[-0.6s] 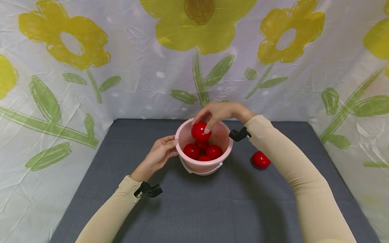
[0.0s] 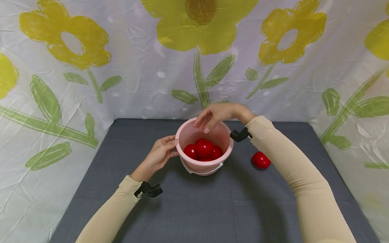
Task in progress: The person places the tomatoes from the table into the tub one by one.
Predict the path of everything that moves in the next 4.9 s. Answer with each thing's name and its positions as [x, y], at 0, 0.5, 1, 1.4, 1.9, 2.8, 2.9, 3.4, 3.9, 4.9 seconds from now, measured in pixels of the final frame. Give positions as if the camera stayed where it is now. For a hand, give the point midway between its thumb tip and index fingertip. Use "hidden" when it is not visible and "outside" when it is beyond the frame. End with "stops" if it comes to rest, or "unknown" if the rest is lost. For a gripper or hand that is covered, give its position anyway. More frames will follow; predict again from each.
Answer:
red tomato: [261, 160] [261, 160] [261, 160] [261, 160] [261, 160] [261, 161] [261, 161] [264, 149] [262, 131] [237, 118]
right hand: [196, 128] [205, 121] [226, 118] [243, 127] [255, 142] [254, 157] [254, 157] [257, 145] [254, 127] [229, 114]

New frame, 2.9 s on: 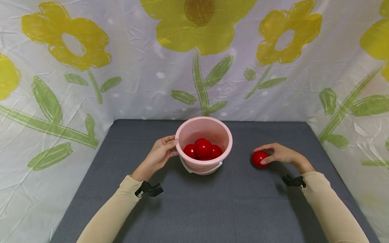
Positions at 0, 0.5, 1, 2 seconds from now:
red tomato: [260, 159] [263, 147] [260, 130] [235, 118]
right hand: [253, 156] [255, 144] [252, 127] [228, 114]

